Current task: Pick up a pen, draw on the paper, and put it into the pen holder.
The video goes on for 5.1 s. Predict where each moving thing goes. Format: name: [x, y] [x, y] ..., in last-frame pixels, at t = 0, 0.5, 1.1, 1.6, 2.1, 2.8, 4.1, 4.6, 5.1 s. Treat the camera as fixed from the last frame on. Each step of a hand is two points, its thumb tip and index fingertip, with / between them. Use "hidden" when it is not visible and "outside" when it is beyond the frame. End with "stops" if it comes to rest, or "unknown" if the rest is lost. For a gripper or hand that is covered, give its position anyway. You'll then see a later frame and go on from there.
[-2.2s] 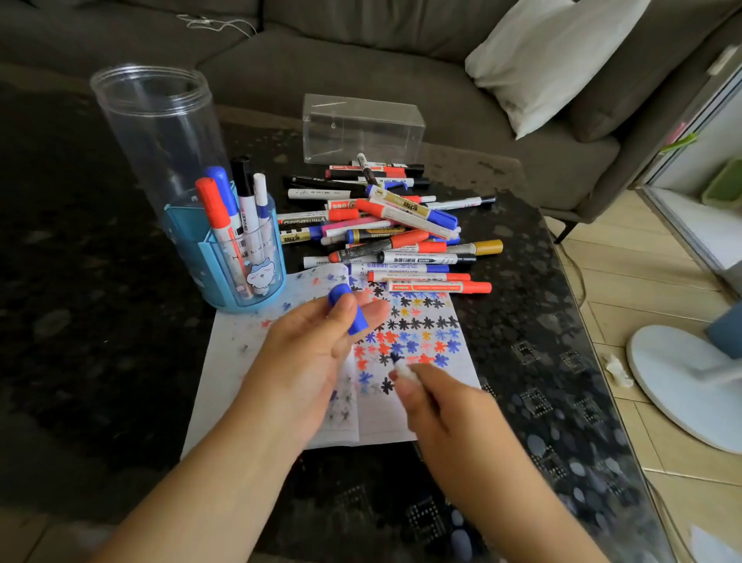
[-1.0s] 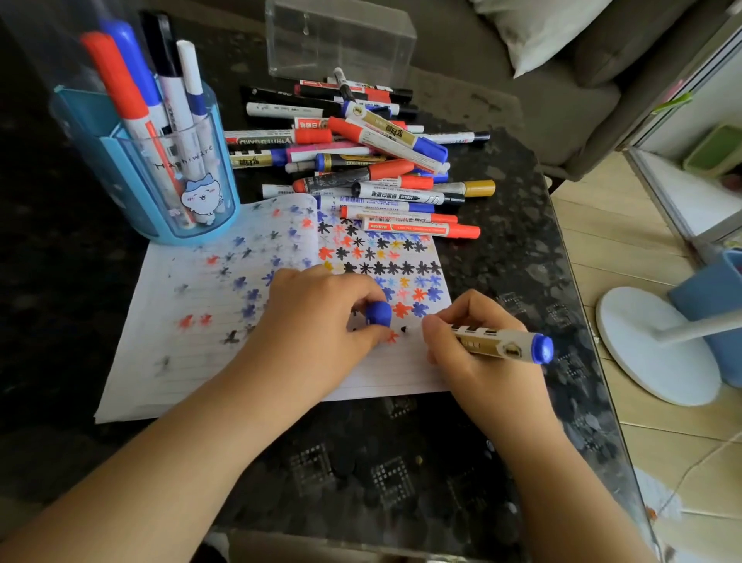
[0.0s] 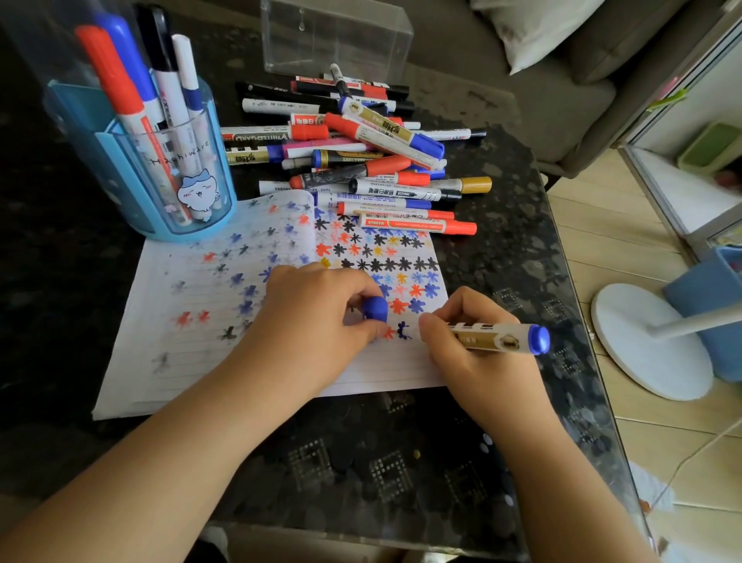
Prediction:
blue marker with white and gold barrel: [489, 337] [513, 315] [511, 329] [300, 281] outside [142, 161] stops
blue marker cap: [374, 308] [363, 248] [405, 315] [248, 232] outside [110, 90] stops
black-barrelled red marker: [339, 174] [339, 174] [339, 174] [339, 174] hidden hidden [398, 263] [403, 335] [429, 331]
dark red marker cap: [388, 165] [388, 165] [388, 165] [388, 165] hidden hidden [444, 248] [380, 251] [326, 227]
left hand: [400, 322]/[393, 302] [359, 246]/[367, 237] [422, 319]/[427, 320] [262, 230]/[260, 231] outside [164, 226]/[169, 175] [368, 263]/[381, 251] [384, 244]/[415, 254] [346, 221]/[357, 230]
right hand: [421, 319]/[439, 341] [476, 278]/[450, 294] [467, 306]/[499, 336] [363, 274]/[382, 212] outside [191, 137]/[203, 86] [403, 267]/[411, 255] [382, 283]/[368, 316] [414, 314]/[403, 274]

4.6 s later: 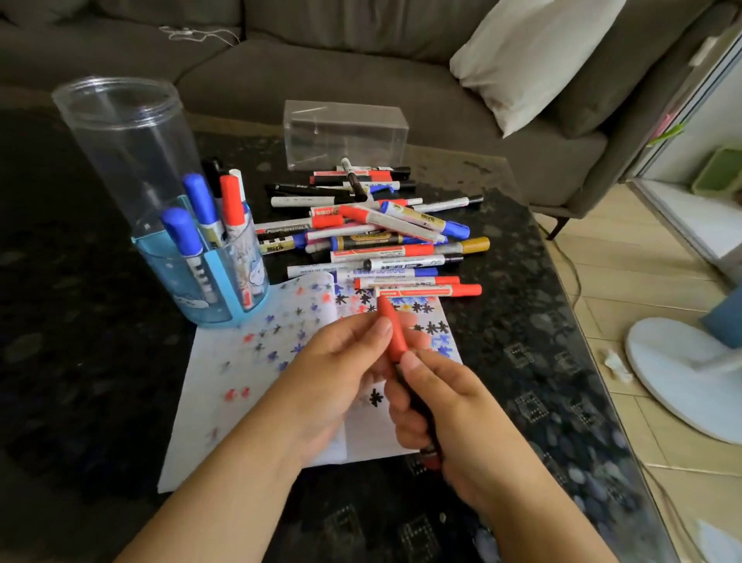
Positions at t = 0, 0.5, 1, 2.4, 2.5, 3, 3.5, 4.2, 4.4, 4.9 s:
black-barrelled red marker: [417, 400] [440, 395] [527, 380] [511, 366] [510, 368] [505, 381] [291, 415] hidden hidden hidden
dark red marker cap: [391, 327] [343, 313] [379, 362] [385, 333] [391, 336] [432, 383] [227, 360] hidden hidden hidden
left hand: [392, 325]/[421, 328] [359, 308]/[369, 314] [399, 374]/[392, 363] [382, 331]/[388, 319] [386, 335]/[393, 324] [423, 381]/[430, 385] [203, 392]/[186, 324] unknown
right hand: [394, 357]/[384, 388] [426, 381]/[411, 347] [487, 337]/[457, 365] [486, 344]/[463, 361] [479, 345]/[479, 367] [457, 352]/[491, 393] [224, 422]/[220, 354] outside outside [300, 426]/[286, 365]

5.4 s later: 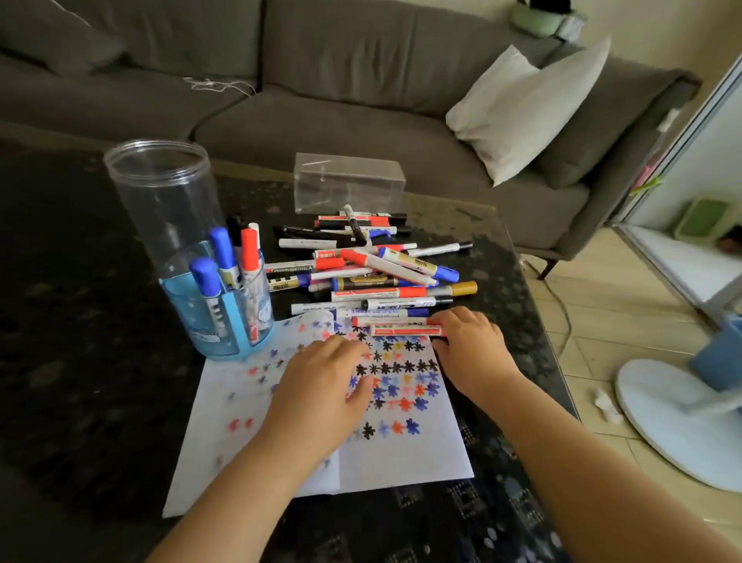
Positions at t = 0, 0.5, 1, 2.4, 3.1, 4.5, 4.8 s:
red and white whiteboard marker: [407, 331] [431, 362] [425, 460] [492, 423] [499, 432] [504, 413] [494, 418]
red marker cap: [461, 346] [470, 363] [406, 378] [384, 407] [386, 409] [416, 400] [408, 415]
left hand: [377, 369]/[379, 335] [381, 364]/[384, 336] [407, 367]/[442, 380] [401, 419]/[398, 401] [406, 419]/[400, 404] [406, 407]/[418, 394] [414, 418]/[421, 412]
right hand: [429, 330]/[428, 311] [436, 368]/[442, 356] [416, 389]/[381, 419] [443, 393]/[429, 417] [442, 412]/[453, 432] [469, 387]/[479, 417] [445, 393]/[469, 431]

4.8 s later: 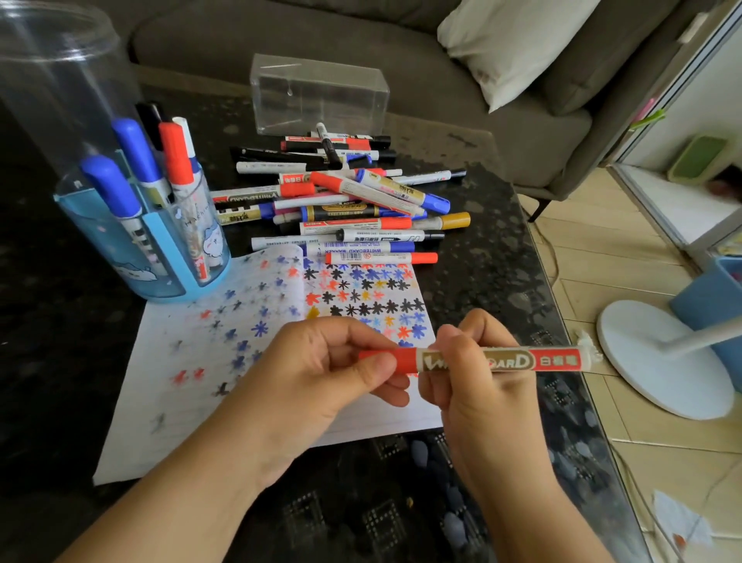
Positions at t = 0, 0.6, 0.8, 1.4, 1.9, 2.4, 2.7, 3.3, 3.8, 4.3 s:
red and white whiteboard marker: [493, 360] [304, 335] [193, 342] [114, 209] [109, 224] stops
red marker cap: [388, 360] [249, 291] [149, 277] [111, 148] [78, 175] stops
white-barrelled black marker: [386, 236] [386, 236] [386, 236] [386, 236] [386, 236] [386, 236] [355, 242] [382, 368] [355, 313] [419, 375]
black marker cap: [435, 237] [435, 237] [435, 237] hidden hidden hidden hidden [401, 275] [335, 282] [306, 290]
left hand: [396, 363]/[405, 356] [254, 277]/[253, 284] [138, 256]/[140, 247] [41, 250]/[35, 178] [236, 284]/[252, 251] [304, 274]/[317, 247] [299, 276]/[317, 251] [357, 300]/[371, 297] [349, 287]/[373, 295] [331, 294]/[330, 282]
right hand: [434, 332]/[463, 376] [323, 334]/[318, 301] [125, 320]/[128, 303] [64, 158]/[81, 138] [321, 250]/[329, 213] [389, 239]/[389, 217] [378, 240]/[376, 219] [394, 294]/[357, 309] [344, 316]/[341, 354] [405, 323]/[377, 303]

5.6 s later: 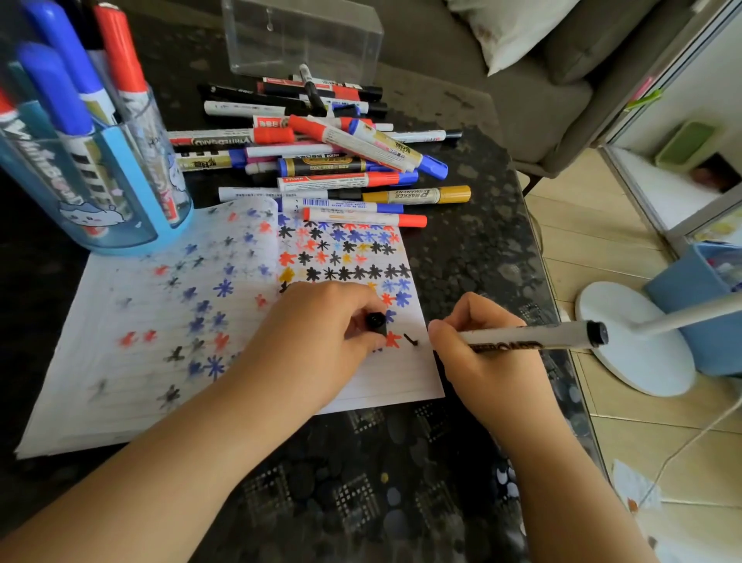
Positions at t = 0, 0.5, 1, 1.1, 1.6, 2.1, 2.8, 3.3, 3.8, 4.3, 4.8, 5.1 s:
white-barrelled black marker: [527, 338] [518, 336] [545, 336] [555, 326] [517, 311] [439, 282] outside [35, 122] [30, 126] stops
black marker cap: [376, 322] [375, 322] [376, 306] [371, 287] [386, 303] [335, 275] hidden outside outside stops
white marker with red stripe: [361, 146] [361, 146] [361, 146] [361, 146] [361, 146] [361, 146] [361, 146] [361, 146] [361, 146] [346, 137] [298, 264] [303, 385]
bright red marker cap: [306, 128] [306, 128] [306, 128] [306, 128] [306, 128] [306, 128] [306, 128] [306, 128] [306, 128] [306, 123] [264, 209] [271, 281]
left hand: [393, 337]/[401, 310] [391, 335]/[397, 308] [381, 316]/[386, 297] [375, 303]/[378, 275] [387, 317]/[410, 302] [338, 278]/[347, 266] outside outside [209, 231]/[220, 203] [293, 206]/[300, 179] [259, 179]/[299, 189] [281, 270]/[317, 286]
right hand: [429, 321]/[448, 348] [421, 323]/[440, 348] [448, 293]/[457, 321] [472, 271]/[467, 303] [444, 276]/[472, 321] [388, 252]/[368, 309] unknown

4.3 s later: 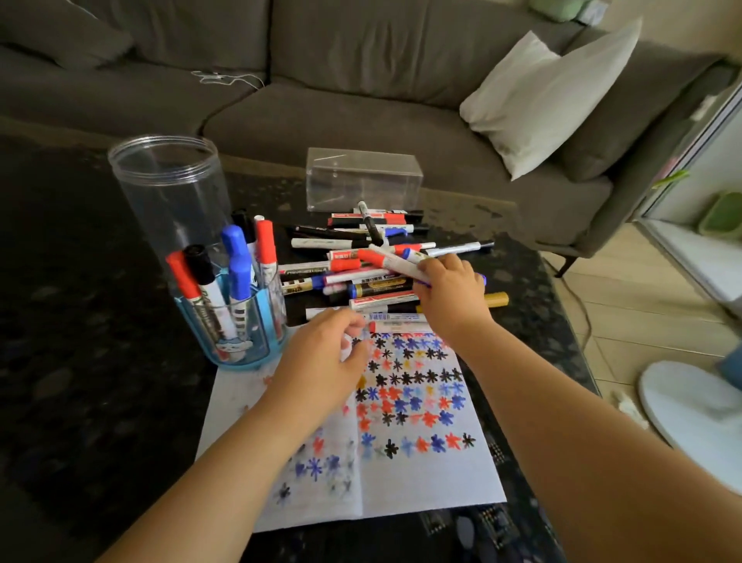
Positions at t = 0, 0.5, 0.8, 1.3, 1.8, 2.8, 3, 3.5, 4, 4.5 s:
white marker with red stripe: [401, 266] [383, 389] [394, 491] [395, 424] [419, 508] [457, 471] [443, 489] [451, 494] [444, 490] [496, 473]
bright red marker cap: [370, 257] [356, 346] [364, 403] [376, 399] [389, 401] [336, 411] [338, 412] [339, 414] [337, 410] [370, 415]
left hand: [368, 332]/[372, 310] [357, 331]/[379, 329] [373, 397]/[396, 406] [386, 386]/[413, 407] [397, 396]/[428, 410] [359, 426]/[354, 416] [362, 424]/[357, 414] [362, 425]/[356, 419] [356, 418]/[353, 411] [363, 423]/[375, 403]
right hand: [419, 276]/[423, 254] [401, 419]/[385, 439] [370, 428]/[342, 455] [379, 414]/[380, 442] [397, 414]/[373, 455] [399, 450]/[394, 461] [384, 465]/[386, 476] [385, 470]/[400, 492] [381, 474]/[393, 493] [441, 441]/[426, 451]

